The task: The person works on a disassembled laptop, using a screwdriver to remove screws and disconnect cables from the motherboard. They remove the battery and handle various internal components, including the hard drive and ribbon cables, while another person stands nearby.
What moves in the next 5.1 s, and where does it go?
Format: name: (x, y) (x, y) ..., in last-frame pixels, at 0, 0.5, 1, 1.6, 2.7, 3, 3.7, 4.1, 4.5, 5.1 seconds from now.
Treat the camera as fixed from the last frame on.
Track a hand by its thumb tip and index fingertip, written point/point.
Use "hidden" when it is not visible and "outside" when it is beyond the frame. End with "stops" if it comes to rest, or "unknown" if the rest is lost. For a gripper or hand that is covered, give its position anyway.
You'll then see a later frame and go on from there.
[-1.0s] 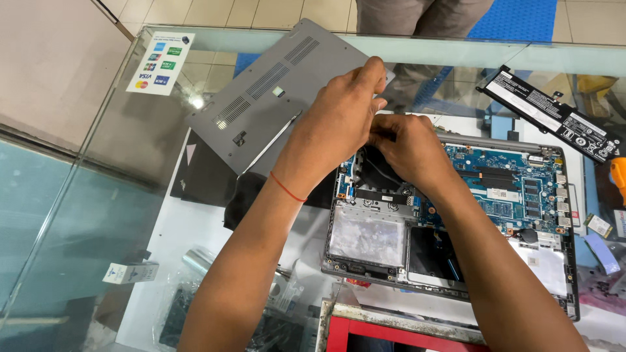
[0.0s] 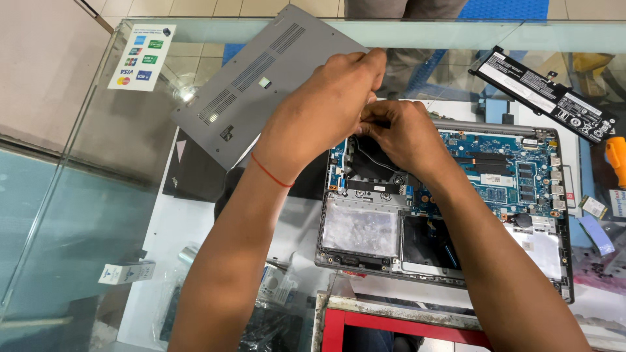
neon green screwdriver: hidden (358, 114) (355, 117) (355, 113) hidden hidden hidden hidden (354, 115) (344, 107)
left hand: (356, 127)/(368, 91) (351, 112)/(360, 98) (357, 137)/(359, 101) (344, 122)/(357, 101) (351, 87)/(369, 89) (357, 90)/(370, 92) (366, 90)/(366, 79) (367, 96)/(365, 96) (356, 96)/(341, 100) (348, 91)/(335, 92)
right hand: (355, 129)/(354, 124) (351, 130)/(351, 125) (348, 132)/(351, 126) (353, 126)/(351, 124) (359, 129)/(360, 129) (364, 139)/(364, 132) (360, 135)/(366, 130) (352, 130)/(370, 130) (353, 134)/(364, 130) (360, 130)/(366, 133)

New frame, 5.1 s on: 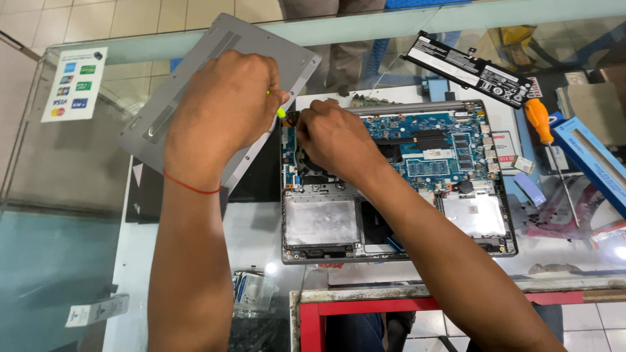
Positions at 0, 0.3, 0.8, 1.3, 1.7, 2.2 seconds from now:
neon green screwdriver: (279, 110) (272, 102) (273, 84) (396, 95) (481, 116) hidden
left hand: (279, 94)/(267, 97) (274, 91)/(262, 89) (274, 71)/(257, 81) (395, 90)/(393, 84) (469, 103)/(483, 94) (510, 123)/(532, 114)
right hand: (303, 130)/(310, 132) (304, 126)/(314, 128) (324, 105)/(320, 104) (423, 125)/(414, 102) (458, 139)/(451, 126) (507, 156)/(508, 146)

